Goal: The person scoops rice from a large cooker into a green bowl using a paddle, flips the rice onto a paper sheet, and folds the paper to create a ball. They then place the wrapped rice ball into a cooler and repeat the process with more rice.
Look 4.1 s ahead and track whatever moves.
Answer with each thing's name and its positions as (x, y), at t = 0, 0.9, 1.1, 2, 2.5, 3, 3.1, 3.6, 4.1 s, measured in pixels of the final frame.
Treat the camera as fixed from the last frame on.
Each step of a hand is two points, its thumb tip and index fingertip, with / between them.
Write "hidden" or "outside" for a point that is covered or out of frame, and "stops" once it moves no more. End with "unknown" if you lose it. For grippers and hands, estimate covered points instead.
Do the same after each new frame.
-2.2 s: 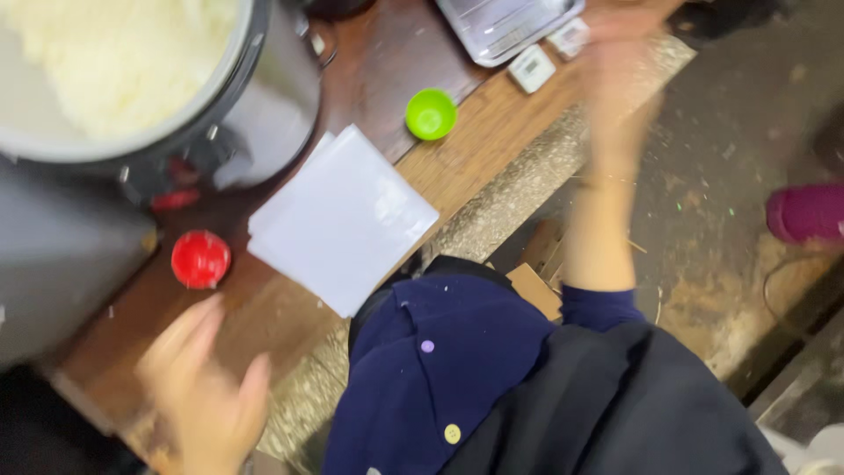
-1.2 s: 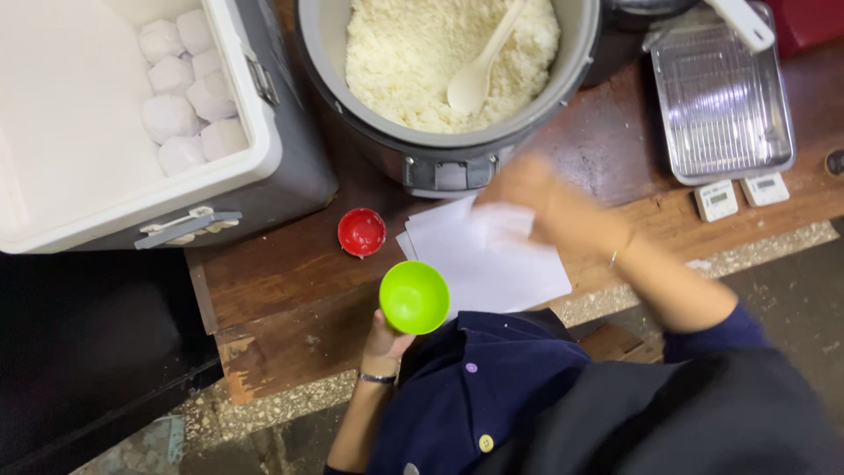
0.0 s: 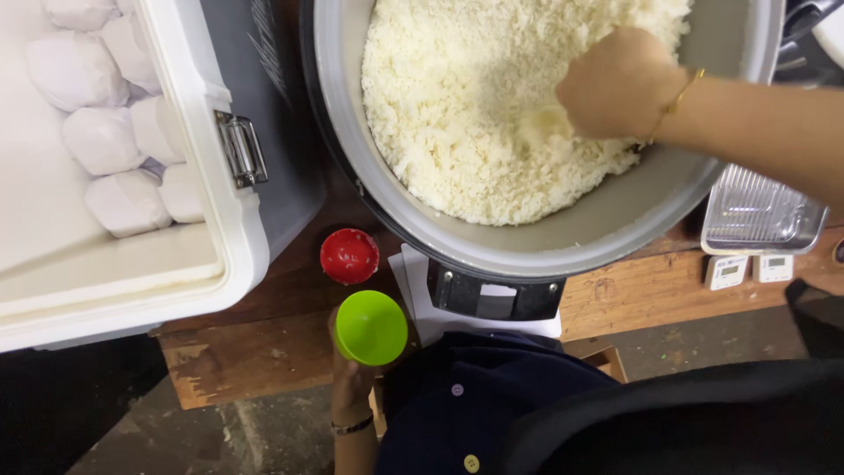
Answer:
green plastic bowl: (371, 329) (359, 342) (361, 311) (411, 146) (343, 235) (350, 323) (357, 327) (339, 351) (346, 348)
white rice paddle: (547, 121) (491, 161) (522, 128) (487, 124) (528, 19) (502, 32) (481, 43) (450, 56) (465, 35)
molded rice ball: hidden hidden hidden hidden (347, 216) (353, 302) (359, 306) (343, 328) (355, 330)
left hand: (360, 358)/(348, 301) (394, 389)/(301, 303) (420, 335)/(302, 271) (487, 184)/(331, 64) (429, 249)/(253, 193) (428, 346)/(271, 282) (433, 353)/(279, 284) (417, 368)/(265, 312) (421, 372)/(291, 324)
right hand: (598, 106)/(620, 104) (510, 137)/(509, 135) (561, 102)/(564, 94) (601, 178)/(539, 136) (613, 55)/(586, 12) (535, 48)/(521, 5) (520, 57)/(508, 21) (466, 68)/(478, 57) (480, 55)/(479, 30)

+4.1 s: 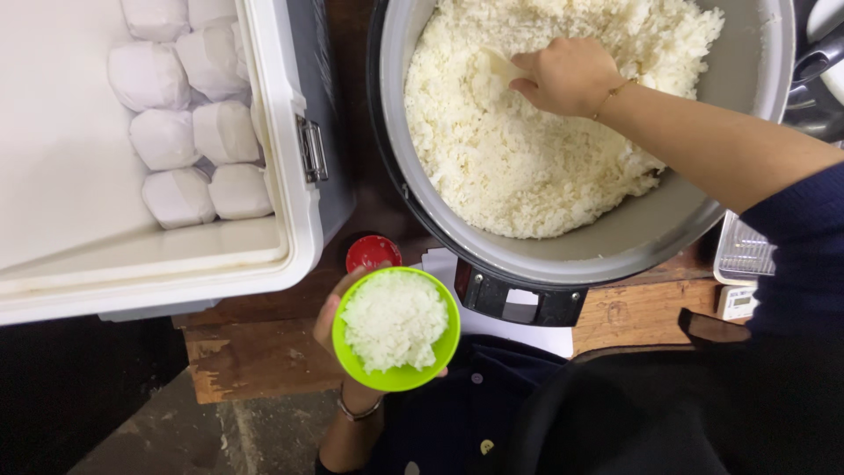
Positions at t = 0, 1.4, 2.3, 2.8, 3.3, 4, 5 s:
green plastic bowl: (396, 329) (612, 175) (529, 317) (512, 368) (529, 380) (507, 373) (489, 399)
white rice paddle: (504, 69) (778, 144) (636, 387) (588, 436) (554, 397) (532, 405) (514, 425)
molded rice ball: (394, 321) (622, 169) (499, 344) (489, 389) (527, 384) (509, 361) (482, 416)
left hand: (451, 369)/(339, 307) (633, 233)/(579, 105) (552, 351)/(498, 282) (504, 447)/(489, 301) (489, 433)/(508, 293) (463, 421)/(495, 290) (460, 445)/(465, 353)
right hand: (518, 86)/(518, 64) (777, 244)/(818, 183) (641, 415)/(664, 400) (631, 461)/(624, 429) (595, 432)/(559, 406) (585, 438)/(526, 420) (563, 463)/(514, 418)

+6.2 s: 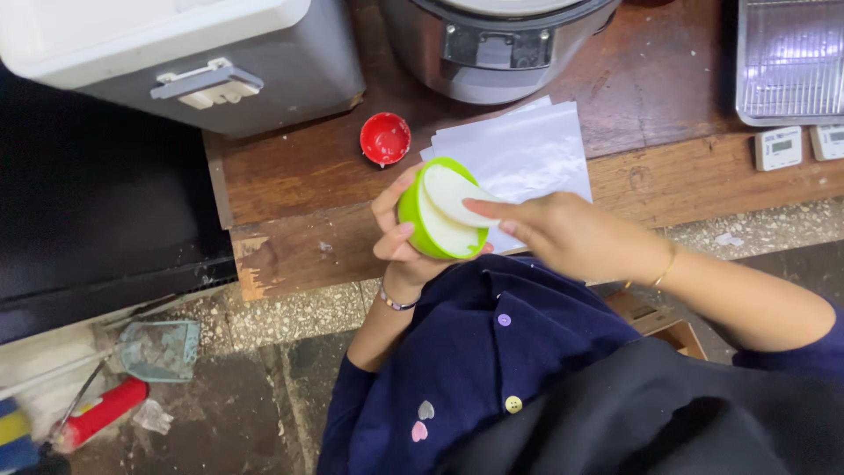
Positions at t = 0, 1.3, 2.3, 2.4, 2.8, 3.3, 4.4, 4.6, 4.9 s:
green plastic bowl: (443, 210) (440, 223) (425, 203) (439, 204) (474, 185) (475, 160) (511, 160) (418, 189) (378, 206)
white rice paddle: (464, 201) (459, 220) (456, 207) (470, 210) (638, 147) (677, 43) (720, 142) (679, 150) (585, 154)
molded rice ball: (444, 224) (453, 217) (421, 196) (431, 196) (465, 192) (467, 173) (483, 184) stops
left hand: (495, 245)/(416, 225) (409, 201)/(459, 198) (380, 194)/(417, 168) (390, 189)/(431, 168) (428, 178)/(460, 169) (439, 178)/(453, 153) (501, 197)/(481, 161) (385, 203)/(387, 191) (391, 231)/(354, 222)
right hand: (517, 223)/(474, 198) (484, 235)/(445, 215) (499, 232)/(452, 217) (517, 227)/(475, 210) (651, 181)/(639, 156) (679, 78)/(691, 43) (720, 171)/(731, 144) (689, 174)/(685, 152) (608, 185)/(606, 156)

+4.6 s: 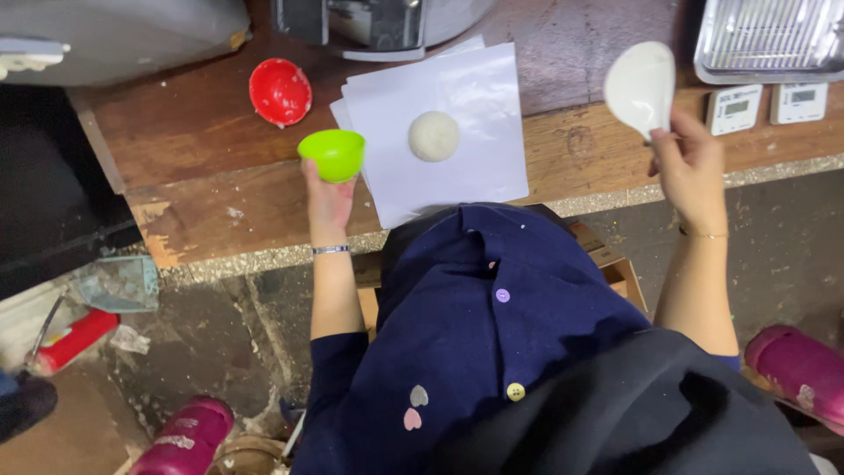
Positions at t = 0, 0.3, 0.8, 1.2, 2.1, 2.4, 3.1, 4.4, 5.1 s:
green plastic bowl: (332, 154) (284, 171) (262, 159) stops
white rice paddle: (645, 103) (541, 98) (351, 157) (317, 167) (294, 173) (282, 167) stops
white wrapping paper sheet: (437, 136) (437, 136) (437, 136) (437, 136) (431, 131) (426, 115) (431, 115) (424, 146) (429, 145)
left hand: (311, 157)/(315, 140) (328, 183)/(282, 174) (349, 212)/(295, 206) (399, 232)/(392, 223) (352, 161)/(337, 144) (402, 175)/(385, 144) (454, 175)/(464, 137) (376, 167)/(373, 181) (443, 203)/(440, 166)
right hand: (651, 134)/(653, 103) (565, 137)/(565, 99) (400, 182)/(378, 147) (378, 183)/(362, 155) (473, 195)/(474, 193) (468, 147)/(472, 146) (472, 79)/(481, 67) (494, 120)/(496, 127) (503, 103)/(499, 105)

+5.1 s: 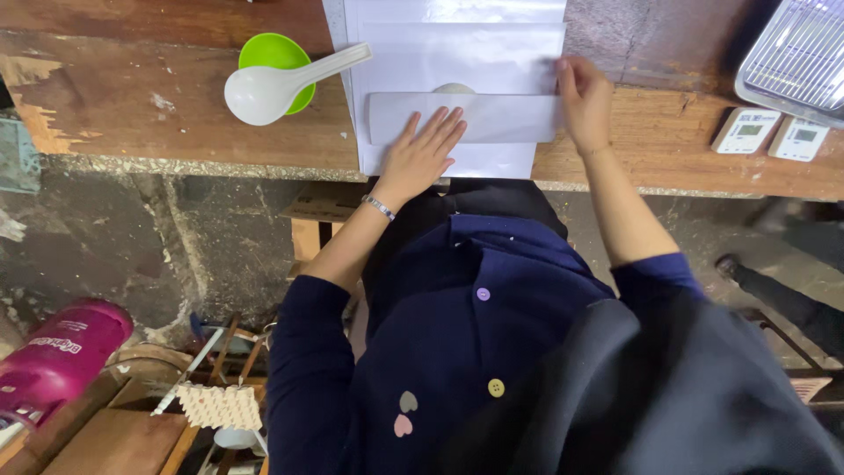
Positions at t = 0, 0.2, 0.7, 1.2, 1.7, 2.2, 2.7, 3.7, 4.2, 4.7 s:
white wrapping paper sheet: (462, 95) (458, 94) (454, 96) (469, 107) (470, 116) (469, 121) (464, 108) (471, 111) stops
left hand: (454, 162)/(464, 121) (455, 163)/(469, 125) (458, 163)/(469, 122) (464, 161)/(469, 131) (448, 140)/(454, 112) (433, 146)/(435, 136) (429, 117)/(432, 112) (443, 125)/(450, 116) (432, 122)/(438, 113) (437, 99)/(444, 75)
right hand: (555, 67)/(548, 67) (512, 53)/(517, 26) (464, 48)/(462, 37) (474, 132)/(461, 113) (483, 149)/(471, 129) (499, 152)/(495, 135) (505, 119)/(506, 98) (475, 134)/(470, 122) (497, 141)/(508, 113) (506, 116)/(517, 80)

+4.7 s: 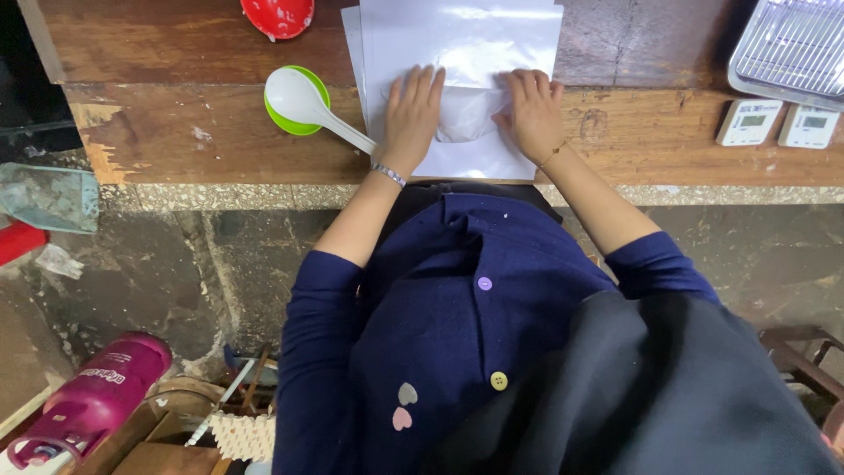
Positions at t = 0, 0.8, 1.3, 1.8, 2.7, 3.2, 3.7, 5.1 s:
white rice paddle: (315, 110) (315, 110) (315, 110) (315, 110) (315, 110) (343, 107) (366, 106) (538, 194)
white wrapping paper sheet: (464, 112) (466, 121) (467, 121) (462, 131) (353, 125) (299, 115) (253, 114) hidden
left hand: (429, 107)/(434, 84) (432, 120)/(431, 120) (445, 129)/(446, 115) (444, 168)/(455, 126) (335, 141)/(345, 121) (289, 112)/(288, 100) (253, 105)/(222, 84) (453, 214)/(464, 213)
right hand: (498, 117)/(503, 82) (498, 122)/(492, 115) (497, 116)/(498, 113) (481, 127)/(475, 97) (353, 129)/(349, 98) (321, 122)/(313, 76) (387, 130)/(376, 97) (530, 225)/(525, 228)

